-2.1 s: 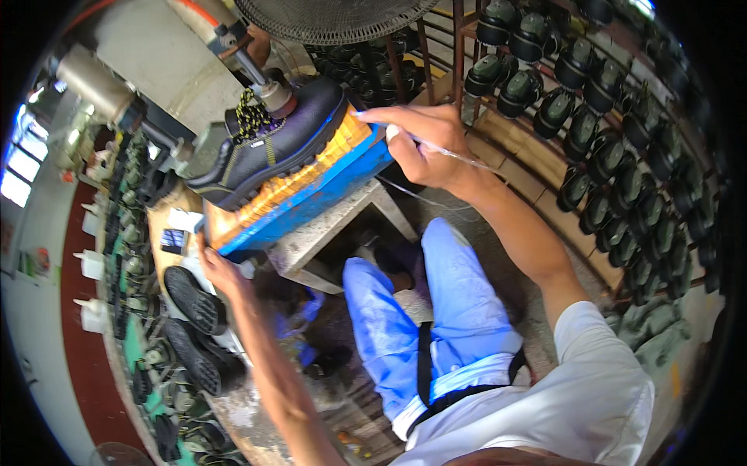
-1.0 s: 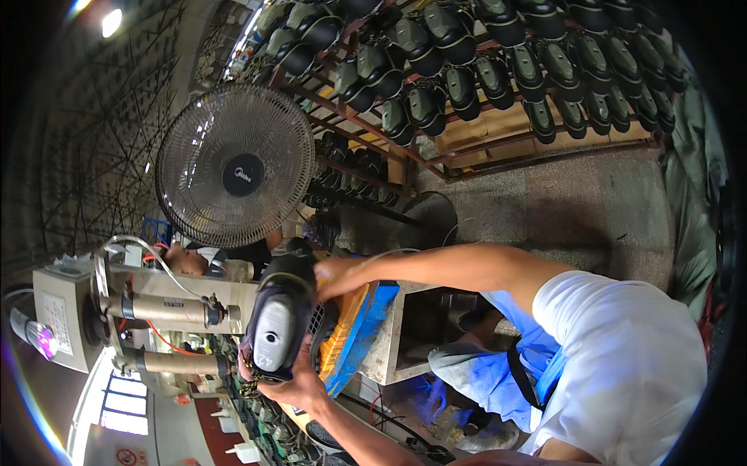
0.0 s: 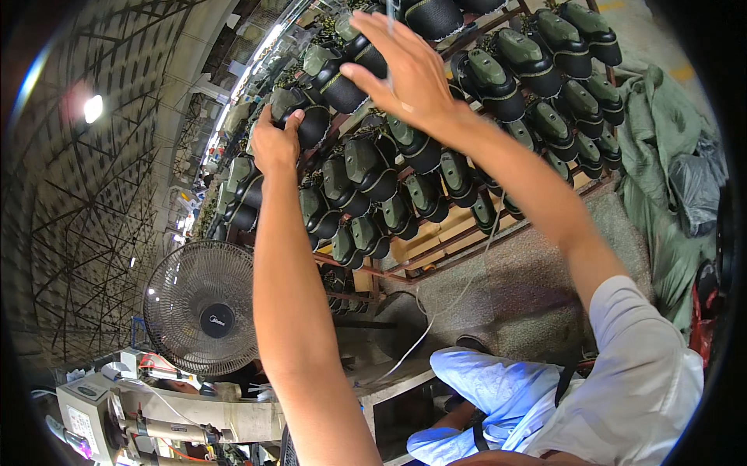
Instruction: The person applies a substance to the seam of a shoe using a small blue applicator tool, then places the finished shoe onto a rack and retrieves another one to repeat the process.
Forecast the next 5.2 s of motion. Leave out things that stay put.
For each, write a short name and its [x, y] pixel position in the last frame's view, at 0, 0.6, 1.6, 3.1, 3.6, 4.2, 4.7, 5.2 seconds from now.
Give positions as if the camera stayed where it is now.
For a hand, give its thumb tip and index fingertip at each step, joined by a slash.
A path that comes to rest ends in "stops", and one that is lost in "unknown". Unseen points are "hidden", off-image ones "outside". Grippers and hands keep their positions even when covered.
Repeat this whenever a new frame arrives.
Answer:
black safety shoe on green last: [300, 116] [310, 100] hidden hidden hidden hidden hidden hidden
black safety shoe on green last: [336, 79] [398, 101] outside [287, 449] [281, 447] [284, 452] outside [299, 427]
orange and blue turntable block: [329, 439] [329, 439] [329, 439] [329, 439] [329, 439] [328, 442] [345, 452] [337, 441]
black rubber sole: [290, 451] [290, 451] [299, 430] [306, 448] [299, 449] [301, 452] outside [320, 435]
thin blue applicator pen with tube: [390, 16] [463, 62] hidden hidden [289, 396] [319, 393] [347, 389] [322, 444]
left hand: [295, 114]/[263, 111] [346, 260]/[319, 235] outside outside outside outside [358, 465]/outside [356, 400]/[344, 406]
right hand: [351, 73]/[352, 36] [411, 129]/[405, 64] [314, 431]/[291, 405] [311, 418]/[293, 403] [298, 417]/[288, 406] [290, 395]/[284, 390] [352, 383]/[346, 389] [329, 444]/[319, 444]

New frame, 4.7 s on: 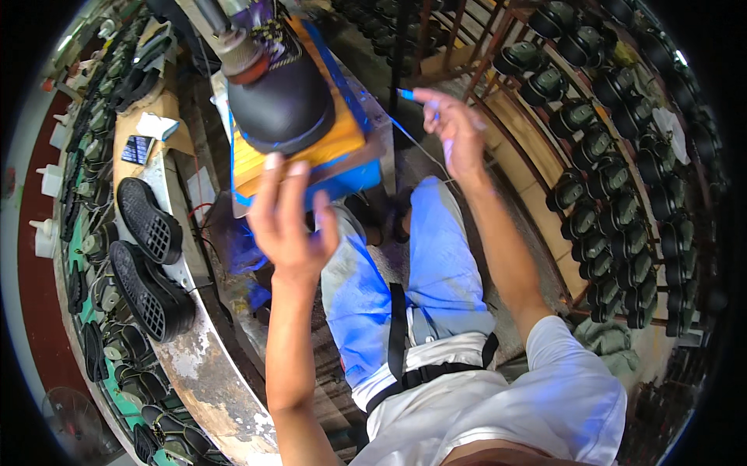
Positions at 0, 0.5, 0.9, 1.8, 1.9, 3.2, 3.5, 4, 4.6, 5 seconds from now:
black safety shoe on green last: [275, 87] [305, 52] [308, 64] [234, 85] [239, 81] [270, 61] [293, 41] [301, 21] [269, 35] [270, 26]
orange and blue turntable block: [303, 146] [298, 122] [308, 132] [286, 119] [279, 120] [298, 113] [302, 113] [296, 109] [308, 93] [308, 93]
black rubber sole: [284, 140] [304, 90] [307, 109] [240, 106] [248, 102] [277, 85] [306, 65] [353, 50] stops
thin blue applicator pen with tube: [420, 100] [374, 106] [401, 112] [287, 88] [313, 77] [307, 78] [368, 70] [443, 55] [345, 32] [489, 117]
left hand: [319, 186]/[298, 155] [457, 129]/[436, 112] [407, 172]/[406, 136] [226, 149]/[162, 153] [229, 149]/[159, 150] [176, 156]/[181, 146] [173, 141]/[181, 128] [177, 165]/[172, 151] [237, 79]/[196, 44] [249, 57]/[206, 5]
right hand: [441, 107]/[415, 99] [383, 119]/[367, 100] [416, 127]/[393, 109] [297, 94]/[280, 84] [320, 83]/[302, 71] [309, 79]/[293, 69] [367, 77]/[359, 65] [474, 51]/[429, 25] [296, 99]/[325, 44] [301, 80]/[310, 21]

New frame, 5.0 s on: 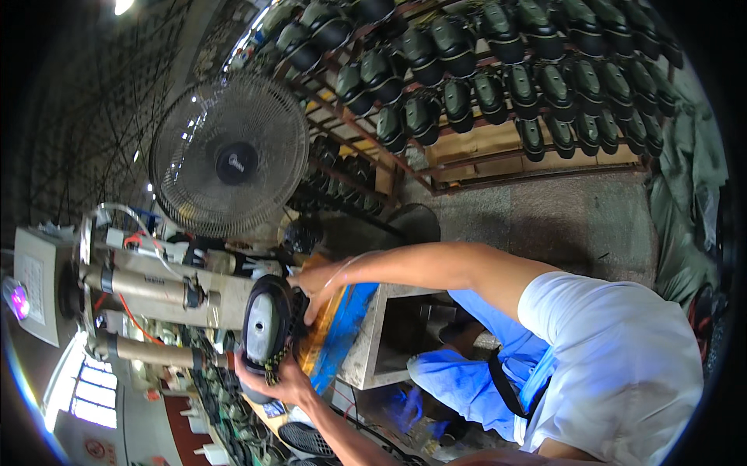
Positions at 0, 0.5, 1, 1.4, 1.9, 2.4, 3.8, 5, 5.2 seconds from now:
black safety shoe on green last: [268, 332] [424, 159] outside outside outside hidden hidden hidden hidden
black safety shoe on green last: hidden outside outside hidden hidden [412, 345] [283, 327] stops
thin blue applicator pen with tube: [367, 281] [572, 255] hidden hidden hidden [406, 296] hidden [301, 269] [299, 268]
left hand: [278, 345]/[237, 348] [442, 207]/[453, 150] [444, 72]/[442, 40] [390, 149]/[393, 137] [480, 146]/[481, 112] [393, 360]/[334, 345] [277, 384]/[255, 365] [275, 384]/[254, 370] [275, 385]/[255, 372]
right hand: [312, 326]/[283, 290] [520, 271]/[525, 279] outside unknown

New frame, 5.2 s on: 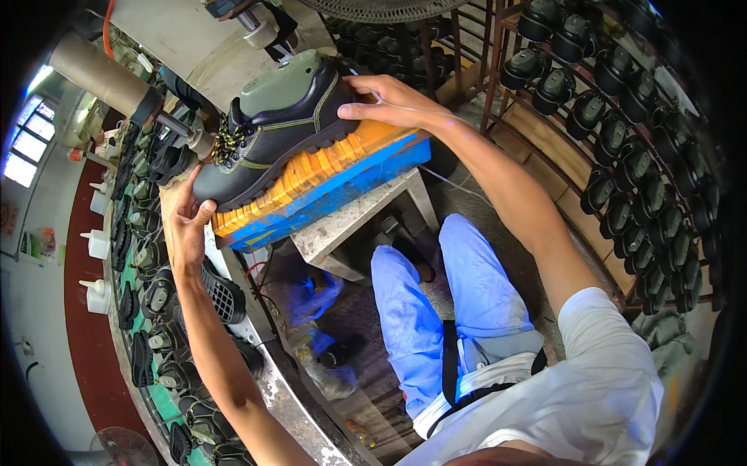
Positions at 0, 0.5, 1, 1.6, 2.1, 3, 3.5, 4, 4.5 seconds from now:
black safety shoe on green last: [275, 134] [270, 150] [314, 172] [317, 127] [312, 179] [264, 163] [300, 145] [287, 139] [297, 121]
orange and blue turntable block: [321, 181] [321, 186] [351, 212] [331, 185] [339, 220] [316, 185] [349, 198] [319, 189] [332, 173]
black rubber sole: [292, 157] [290, 171] [328, 208] [327, 160] [326, 213] [275, 178] [327, 170] [308, 152] [312, 141]
thin blue applicator pen with tube: [364, 84] [397, 110] [437, 145] [386, 178] [381, 216] [323, 160] [360, 183] [303, 186] [350, 148]
left hand: [216, 200]/[199, 169] [226, 216]/[202, 193] [394, 247]/[381, 218] [464, 182]/[449, 149] [379, 257]/[375, 239] [274, 222]/[207, 229] [321, 227]/[304, 219] [233, 254]/[238, 235] [225, 232]/[227, 216]
right hand: [339, 116]/[331, 90] [394, 74]/[381, 57] [462, 155]/[431, 152] [394, 189]/[380, 177] [396, 223]/[375, 216] [332, 164]/[314, 155] [370, 187]/[348, 179] [308, 190]/[294, 184] [359, 151]/[339, 143]

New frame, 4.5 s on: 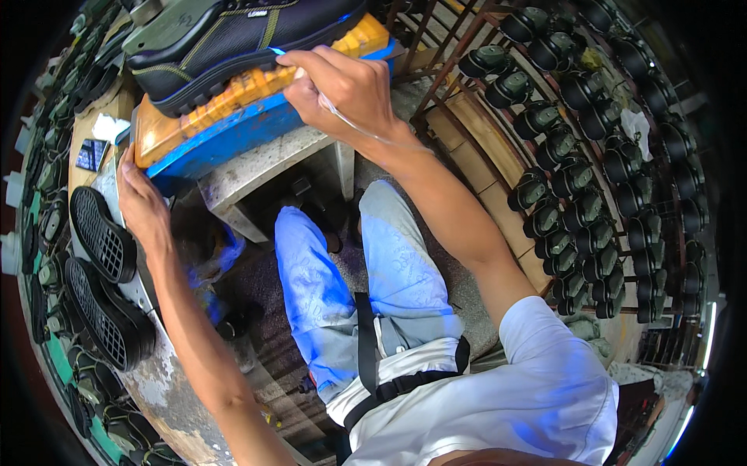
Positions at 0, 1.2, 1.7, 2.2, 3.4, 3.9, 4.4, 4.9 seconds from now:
black safety shoe on green last: [239, 44] [228, 36] outside [708, 294] hidden hidden hidden hidden
black rubber sole: [247, 71] [221, 64] stops
thin blue applicator pen with tube: [298, 69] [320, 24] outside [628, 393] hidden [254, 297] hidden hidden
left hand: [126, 161]/[132, 145] [203, 73]/[160, 24] unknown
right hand: [306, 75]/[286, 61] [257, 92]/[291, 39] [291, 66]/outside [633, 357]/[649, 366] [356, 283]/[336, 263] [382, 311]/[370, 303] [385, 18]/[370, 18] outside

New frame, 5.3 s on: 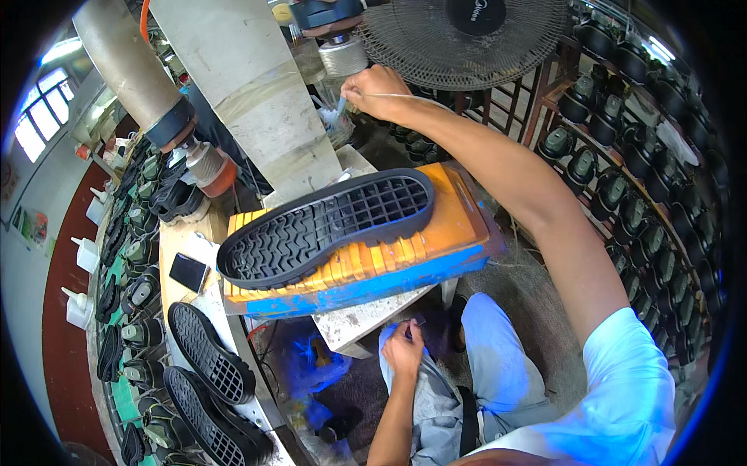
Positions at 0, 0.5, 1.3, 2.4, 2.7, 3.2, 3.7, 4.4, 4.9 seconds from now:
thin light-blue applicator refill: [340, 108] [376, 373] hidden [522, 381] [521, 382] [520, 382] [505, 393] hidden hidden
left hand: [413, 322]/[410, 326] [360, 368]/[359, 364] [355, 325]/[352, 321] [504, 389]/[501, 374] [505, 390]/[502, 377] [501, 388]/[505, 373] [469, 406]/[471, 409] unknown
right hand: [344, 94]/[345, 94] [414, 376]/[402, 374] [490, 389]/[478, 361] [536, 370]/[520, 373] [537, 371]/[522, 375] [532, 376]/[519, 379] [542, 372]/[529, 376] [672, 394]/[692, 321] unknown

